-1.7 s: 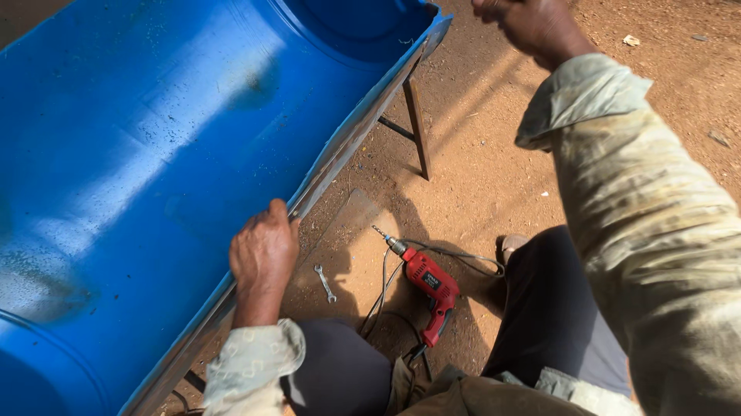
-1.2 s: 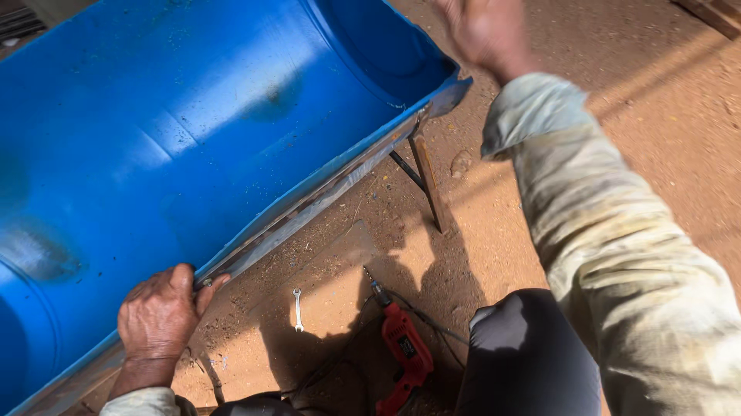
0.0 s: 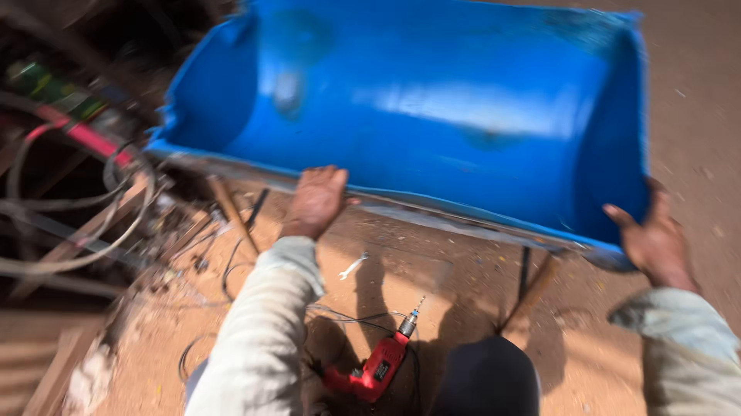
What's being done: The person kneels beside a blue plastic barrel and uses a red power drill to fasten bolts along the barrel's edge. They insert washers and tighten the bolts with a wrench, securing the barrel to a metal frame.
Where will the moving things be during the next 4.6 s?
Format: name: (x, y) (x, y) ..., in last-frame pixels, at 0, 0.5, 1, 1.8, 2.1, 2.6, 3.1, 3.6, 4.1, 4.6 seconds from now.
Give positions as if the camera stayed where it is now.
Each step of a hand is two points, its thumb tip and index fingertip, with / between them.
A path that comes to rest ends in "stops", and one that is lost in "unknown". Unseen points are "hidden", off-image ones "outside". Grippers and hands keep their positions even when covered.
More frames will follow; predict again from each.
red power drill: (381, 365) (381, 365) (381, 365) (381, 365) (381, 365) (381, 365) (355, 348) (387, 346) (428, 346) (462, 366)
left hand: (359, 204)/(340, 186) (376, 198)/(359, 170) (383, 202)/(365, 172) (282, 135)/(271, 154) (286, 141)/(275, 156) (276, 140)/(253, 130) (407, 359)/(381, 319) (407, 365)/(399, 327) (457, 368)/(437, 318) (468, 328)/(469, 302)

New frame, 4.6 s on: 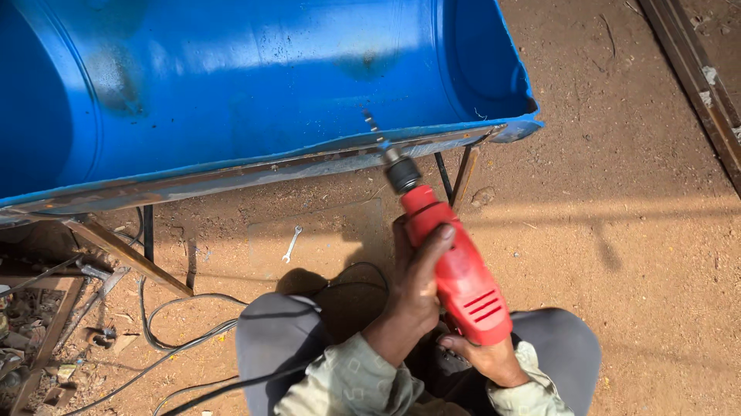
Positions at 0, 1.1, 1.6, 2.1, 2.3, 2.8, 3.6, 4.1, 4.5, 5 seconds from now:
red power drill: (455, 268) (548, 286) (505, 276) (492, 270) (492, 271) (487, 272) (483, 270) (481, 265) (478, 254) (478, 250)
left hand: (447, 235)/(432, 215) (379, 157)/(346, 153) (374, 153)/(338, 148) stops
right hand: (440, 344)/(451, 294) (490, 343)/(508, 306) (469, 332)/(467, 295) (460, 315)/(454, 284) (464, 314)/(450, 286) (449, 313)/(443, 296) (443, 311)/(440, 294) (440, 305)/(439, 288) (439, 294)/(436, 277) (440, 293)/(437, 266)

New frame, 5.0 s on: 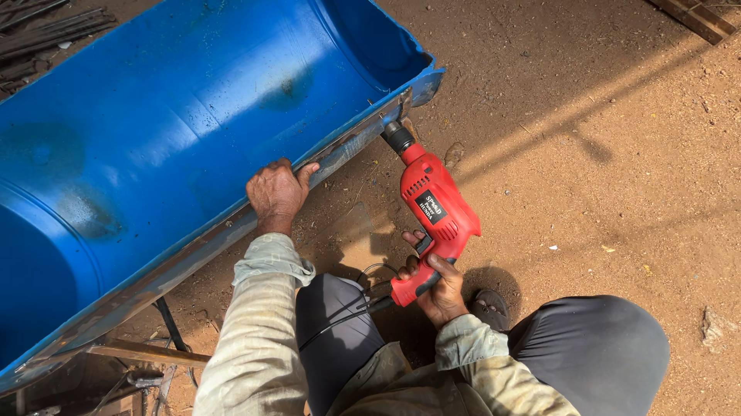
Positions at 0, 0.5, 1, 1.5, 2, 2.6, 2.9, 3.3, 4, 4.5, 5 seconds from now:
red power drill: (437, 202) (435, 196) (464, 223) (424, 175) (322, 189) (320, 179) (321, 161) (333, 182) (282, 317) (215, 389) (186, 395)
left hand: (317, 164)/(287, 175) (318, 161)/(288, 174) (322, 159)/(293, 170) (326, 157)/(297, 166) (303, 182)/(294, 176) (313, 157)/(308, 151) (321, 137)/(320, 133) (300, 143)/(296, 139) (100, 307)/(90, 293) (100, 300)/(96, 291) (98, 296)/(93, 287)
right hand: (431, 256)/(420, 234) (429, 249)/(420, 229) (461, 283)/(449, 256) (437, 260)/(415, 221) (361, 251)/(325, 236) (360, 240)/(324, 225) (353, 233)/(330, 210) (345, 270)/(330, 240) (307, 389)/(303, 356) outside/(238, 391) outside/(210, 399)

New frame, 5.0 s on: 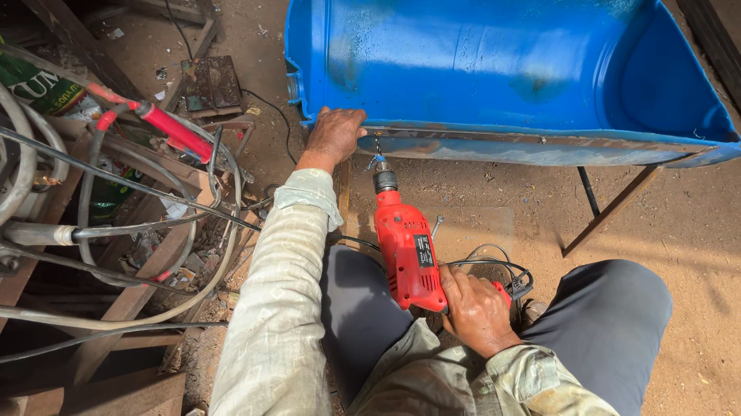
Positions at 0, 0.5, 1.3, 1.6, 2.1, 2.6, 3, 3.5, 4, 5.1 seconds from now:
red power drill: (405, 248) (399, 248) (397, 247) (394, 232) stops
right hand: (448, 311)/(442, 263) (439, 307)/(435, 264) (431, 302)/(431, 267) (424, 293)/(426, 255) (423, 290)/(425, 249) (425, 290)/(431, 255) (425, 287)/(429, 253) (419, 290)/(424, 257) (420, 291)/(426, 258) (422, 287)/(427, 249)

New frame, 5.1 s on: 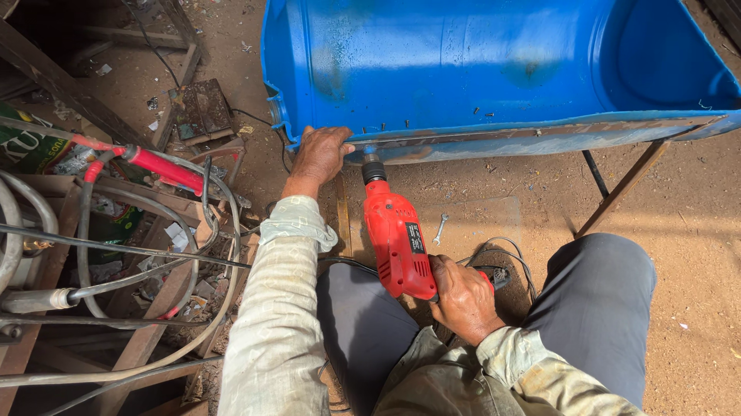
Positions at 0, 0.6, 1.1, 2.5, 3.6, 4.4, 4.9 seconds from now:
red power drill: (397, 239) (400, 245) (430, 277) (550, 217) (540, 219) (529, 226) (523, 215)
left hand: (353, 147)/(351, 139) (351, 148)/(350, 140) (351, 149)/(349, 139) (427, 161)/(438, 157) (366, 180)/(336, 177) (407, 200)/(413, 196) (538, 207)/(513, 188)
right hand: (431, 296)/(432, 258) (436, 305)/(436, 262) (467, 339)/(476, 302) (581, 276)/(537, 262) (563, 276)/(526, 257) (559, 283)/(524, 260) (513, 279)/(505, 243)

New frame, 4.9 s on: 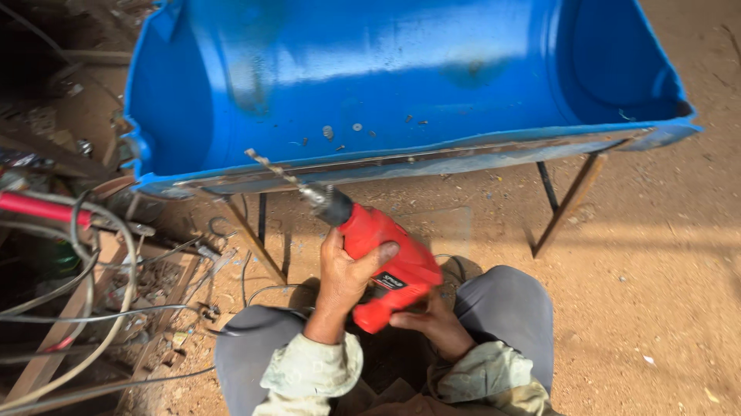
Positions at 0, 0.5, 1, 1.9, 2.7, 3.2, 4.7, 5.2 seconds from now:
red power drill: (386, 254) (387, 304) (378, 313) (383, 273) (383, 273) (383, 273) (383, 273) hidden
metal washer: (373, 133) (373, 133) (373, 133) (373, 133) (373, 133) (373, 133) (449, 90) (543, 129)
small metal bolt: (423, 121) (423, 121) (423, 121) (423, 121) (423, 121) (423, 121) (458, 96) (578, 135)
left hand: (392, 248)/(376, 222) (406, 316)/(402, 287) (397, 324)/(389, 294) (392, 169)/(361, 150) (412, 175)/(376, 168) (416, 176)/(389, 179) (432, 144)/(408, 123) (525, 136)/(520, 134)
right hand: (398, 319)/(402, 274) (419, 306)/(430, 289) (445, 321)/(446, 307) (476, 158)/(490, 144) (492, 134)/(497, 121) (447, 128)/(444, 123) (456, 102)/(455, 93) (585, 136)/(580, 130)

